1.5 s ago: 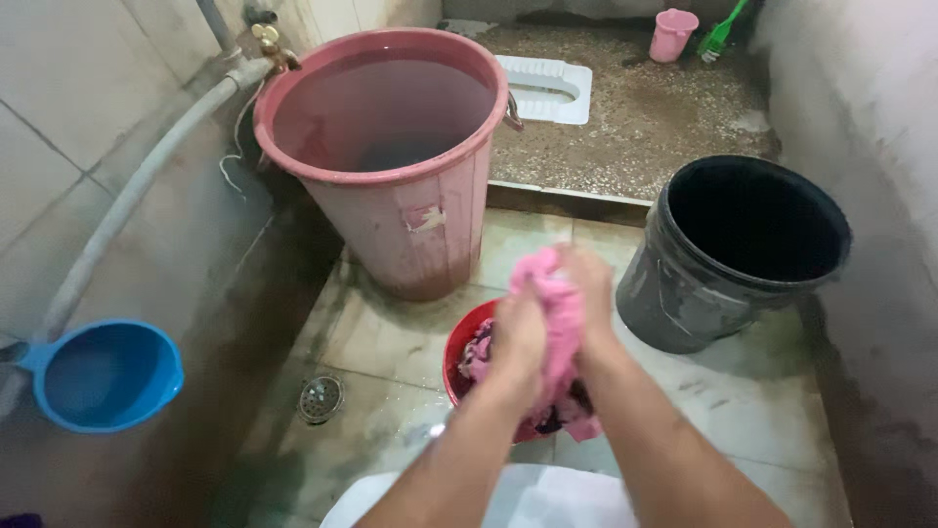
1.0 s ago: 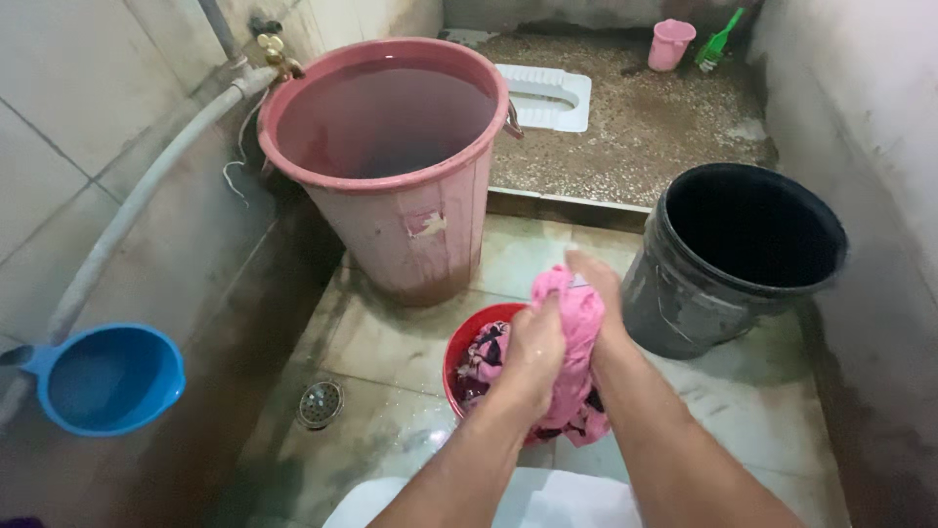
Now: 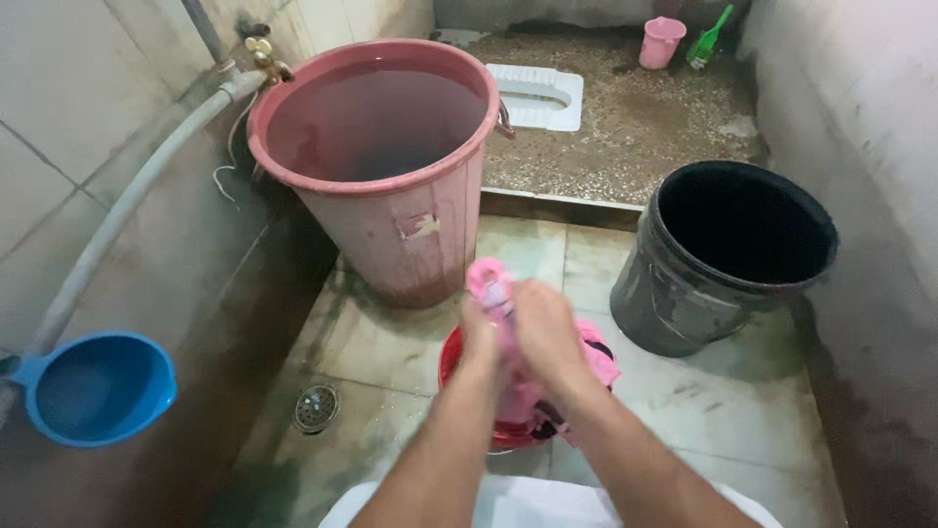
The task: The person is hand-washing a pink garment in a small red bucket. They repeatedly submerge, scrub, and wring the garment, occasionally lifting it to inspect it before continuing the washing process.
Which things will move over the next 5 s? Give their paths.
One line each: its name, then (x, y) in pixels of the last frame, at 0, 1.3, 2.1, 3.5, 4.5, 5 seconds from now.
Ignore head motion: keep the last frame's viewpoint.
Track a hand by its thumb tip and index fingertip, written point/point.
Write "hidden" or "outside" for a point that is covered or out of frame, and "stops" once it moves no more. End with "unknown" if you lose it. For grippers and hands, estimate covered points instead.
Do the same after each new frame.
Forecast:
pink patterned garment: (525, 359) (529, 355) (535, 361) (539, 372) (528, 348) (524, 353)
left hand: (492, 278)/(511, 287) (507, 275)/(535, 296) (522, 280)/(546, 296) (473, 268)/(496, 284) (442, 286)/(439, 292) (518, 297)/(494, 244)
right hand: (517, 293)/(506, 306) (529, 287)/(523, 292) (525, 274)/(525, 282) (503, 296)/(501, 312) (603, 277)/(603, 277) (525, 305)/(517, 286)

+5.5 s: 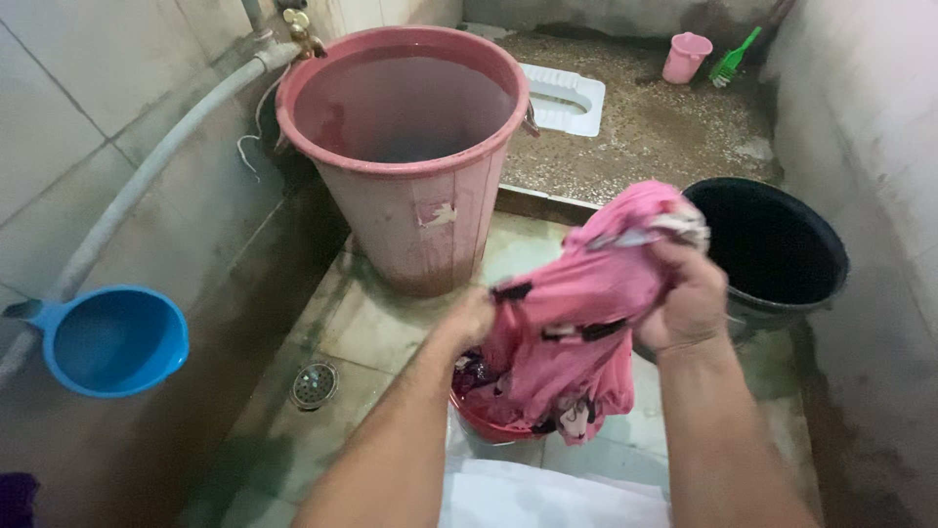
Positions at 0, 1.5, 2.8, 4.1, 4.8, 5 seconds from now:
pink patterned garment: (572, 315) (561, 324) (536, 352) (533, 349) (578, 339) (524, 348)
left hand: (498, 305)/(503, 309) (495, 266)/(498, 265) (492, 264)/(522, 268) (487, 263)/(507, 268) (556, 288)/(569, 295) (509, 250)/(524, 250)
right hand: (657, 241)/(652, 206) (667, 248)/(658, 227) (539, 285)/(533, 297) (531, 281)/(526, 305) (589, 246)/(582, 250) (517, 275)/(513, 299)

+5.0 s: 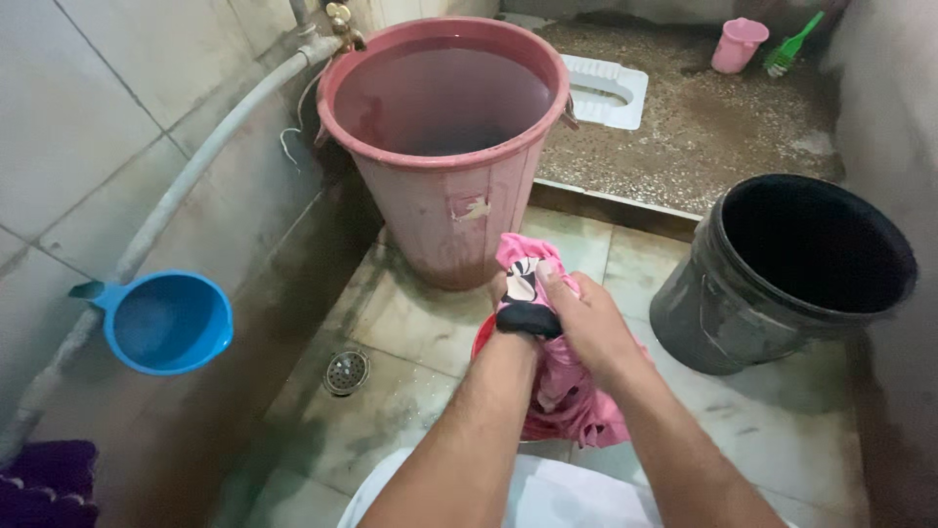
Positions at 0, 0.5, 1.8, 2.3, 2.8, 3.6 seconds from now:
pink patterned garment: (554, 349) (584, 335) (561, 346) (582, 328) (588, 354) (572, 352)
left hand: (540, 248)/(556, 249) (554, 253)/(574, 262) (549, 260)/(559, 269) (531, 251)/(546, 253) (570, 274)/(588, 290) (553, 269)/(570, 287)
right hand: (550, 275)/(544, 299) (615, 254)/(618, 268) (587, 272)/(571, 279) (632, 257)/(633, 256) (610, 251)/(606, 262) (574, 282)/(578, 270)

